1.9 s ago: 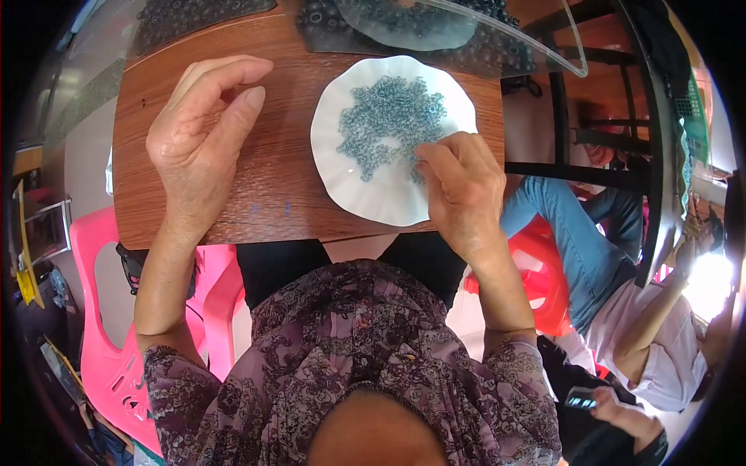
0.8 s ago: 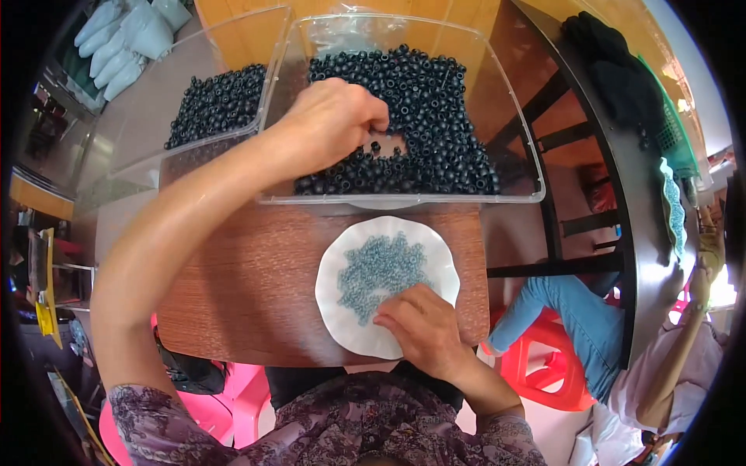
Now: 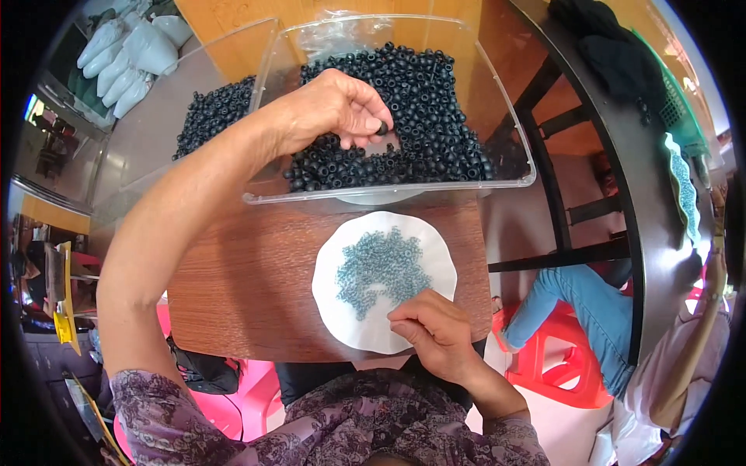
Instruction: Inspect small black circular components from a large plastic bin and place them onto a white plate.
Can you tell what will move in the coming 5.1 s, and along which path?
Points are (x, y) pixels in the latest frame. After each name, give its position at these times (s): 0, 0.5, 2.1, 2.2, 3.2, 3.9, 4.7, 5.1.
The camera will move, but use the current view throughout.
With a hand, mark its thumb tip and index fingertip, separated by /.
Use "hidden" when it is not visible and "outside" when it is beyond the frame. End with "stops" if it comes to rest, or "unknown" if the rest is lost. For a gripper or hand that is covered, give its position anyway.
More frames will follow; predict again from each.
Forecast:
round black plastic cap: (382, 127) (346, 273) (374, 332) (374, 332) (371, 286) (376, 278) (367, 261) (389, 315)
small black plastic insert: hidden hidden hidden hidden hidden hidden (361, 180) (404, 320)
left hand: (381, 129)/(383, 131) (331, 270)/(355, 255) (366, 332)/(377, 320) (366, 333)/(377, 319) (358, 283)/(383, 278) (371, 277)/(380, 272) (357, 264)/(375, 254) (375, 317)/(394, 306)
right hand: (397, 324)/(398, 315) (391, 340)/(390, 330) (388, 342)/(390, 334) (388, 341)/(390, 335) (423, 257)/(423, 241) (386, 143)/(390, 137) (370, 185)/(371, 173) (411, 327)/(416, 306)

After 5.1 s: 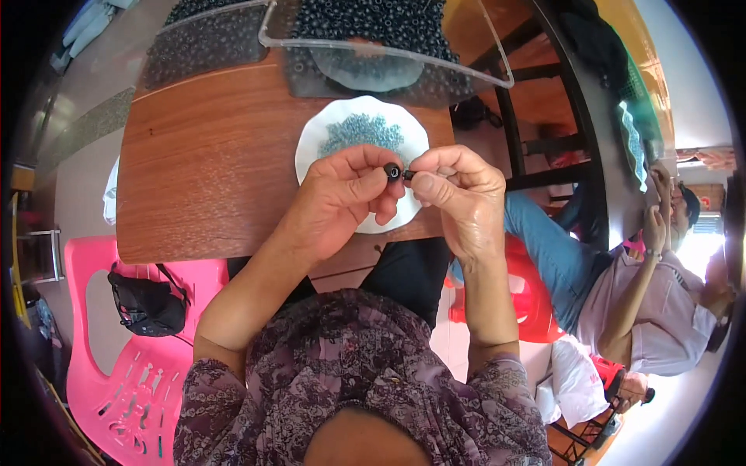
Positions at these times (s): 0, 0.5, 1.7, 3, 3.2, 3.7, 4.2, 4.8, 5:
round black plastic cap: (392, 171) (387, 199) (390, 225) hidden hidden hidden hidden hidden hidden
small black plastic insert: (408, 175) (399, 201) (398, 230) hidden hidden hidden hidden hidden hidden
left hand: (380, 169)/(395, 165) (377, 199)/(389, 188) (385, 224)/(389, 216) (229, 30)/(224, 20) outside outside (350, 19)/(358, 21) (358, 52)/(357, 54) (367, 32)/(360, 34)
right hand: (417, 179)/(420, 162) (403, 207)/(408, 188) (396, 235)/(384, 206) (417, 226)/(409, 213) (413, 220)/(403, 207) (375, 181)/(373, 174) (372, 183)/(372, 172) (384, 186)/(393, 174) (383, 189)/(391, 178)

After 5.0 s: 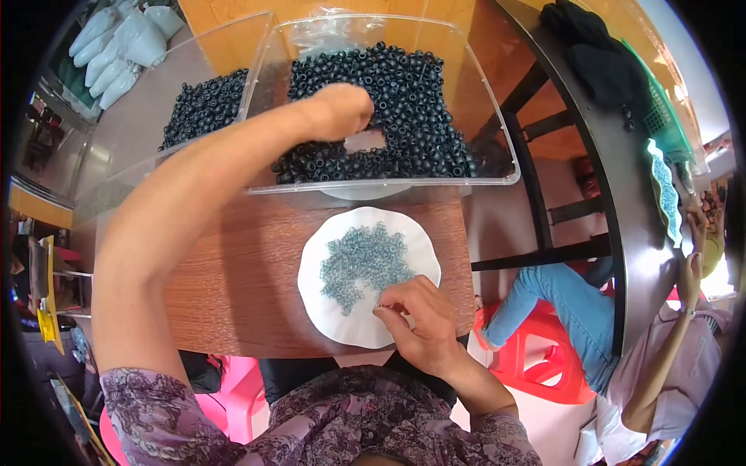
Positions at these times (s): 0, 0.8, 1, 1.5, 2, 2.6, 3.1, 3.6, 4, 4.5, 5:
round black plastic cap: hidden (353, 303) (356, 317) (371, 329) hidden hidden hidden hidden hidden hidden (364, 350)
tiny translucent ring: hidden (391, 322) (384, 332) (377, 339) hidden hidden hidden hidden hidden hidden hidden
left hand: (362, 126)/(356, 127) (336, 298)/(359, 285) (341, 311)/(362, 303) (355, 320)/(374, 319) (372, 328)/(380, 331) (302, 324)/(317, 323) (273, 321)/(289, 318) (278, 322)/(294, 320) (281, 329)/(296, 327) (310, 345)/(323, 335) (357, 350)/(376, 342)
right hand: (383, 309)/(388, 303) (392, 330)/(398, 318) (386, 340)/(393, 326) (380, 347)/(386, 340) (393, 337)/(396, 339) (334, 323)/(339, 317) (317, 313)/(322, 302) (322, 314)/(326, 304) (313, 319)/(323, 311) (329, 343)/(331, 328) (365, 360)/(373, 340)

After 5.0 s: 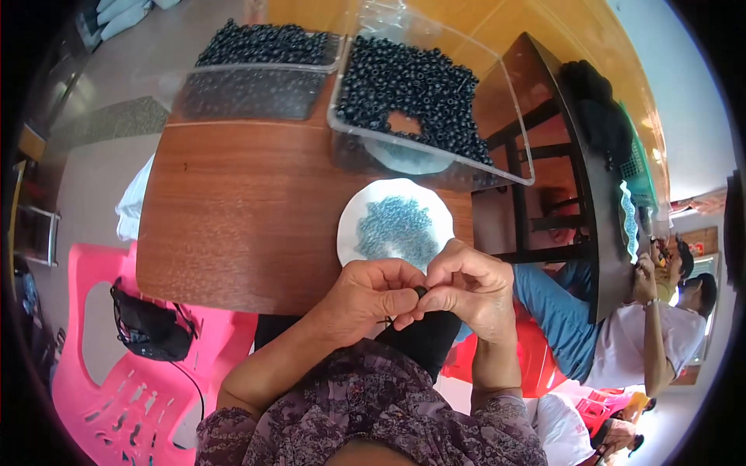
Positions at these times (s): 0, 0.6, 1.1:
round black plastic cap: (420, 292) (407, 253) hidden
left hand: (416, 291)/(426, 287) (400, 247)/(409, 254) (418, 266)/(425, 257)
right hand: (420, 302)/(430, 282) (453, 106)/(449, 103) (415, 130)/(403, 127)

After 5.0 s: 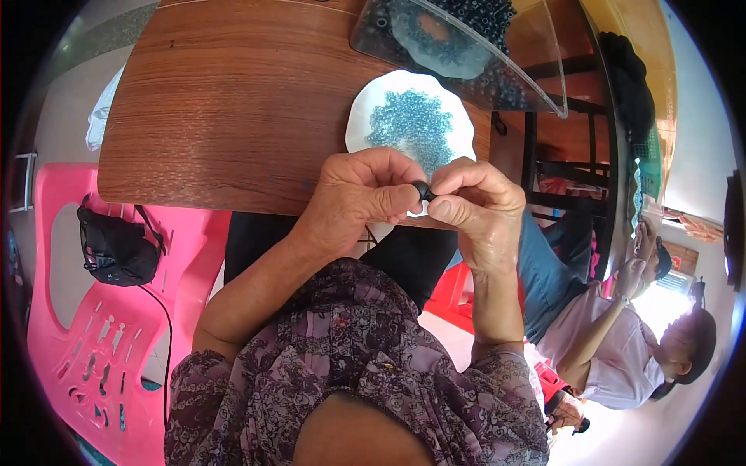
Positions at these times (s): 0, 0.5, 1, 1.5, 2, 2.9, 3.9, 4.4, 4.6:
round black plastic cap: (420, 190) (426, 203) (430, 212) (437, 229) hidden hidden hidden hidden hidden
small black plastic insert: (430, 196) (435, 210) (435, 217) hidden hidden hidden hidden hidden hidden
round black plastic cap: hidden hidden hidden hidden hidden hidden hidden (492, 17) (529, 50)
left hand: (416, 193)/(418, 180) (423, 203)/(425, 199) (426, 211)/(427, 207) (434, 225)/(435, 222) outside (431, 166)/(424, 154) (437, 44)/(444, 40) (491, 13)/(491, 14) (540, 46)/(527, 44)
right hand: (428, 211)/(444, 188) (443, 221)/(427, 181) (436, 221)/(427, 196) (435, 239)/(435, 214) (416, 171)/(421, 155) (437, 181)/(451, 165) (456, 182)/(469, 171) (453, 183)/(462, 174) (453, 193)/(462, 184)

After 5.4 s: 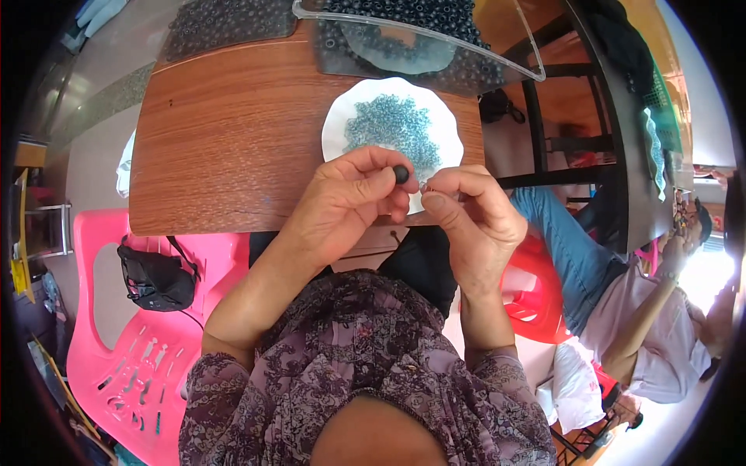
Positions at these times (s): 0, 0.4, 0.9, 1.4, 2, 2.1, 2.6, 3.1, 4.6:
round black plastic cap: (400, 175) (397, 172) (393, 170) (383, 174) (369, 178) (374, 181) (394, 189) (399, 107) (397, 109)
tiny translucent ring: (423, 189) (423, 185) (417, 182) (399, 185) (377, 189) (381, 192) hidden hidden hidden
left hand: (388, 167)/(407, 163) (385, 166)/(404, 159) (383, 166)/(399, 159) (402, 178)/(411, 163) (359, 180)/(373, 168) (364, 183)/(377, 171) (389, 188)/(398, 183) (385, 103)/(405, 106) (388, 109)/(403, 106)
right hand: (427, 199)/(439, 184) (429, 196)/(437, 179) (423, 191)/(429, 177) (425, 185)/(426, 177) (384, 197)/(390, 181) (387, 198)/(393, 184) (402, 189)/(414, 170) outside (432, 4)/outside

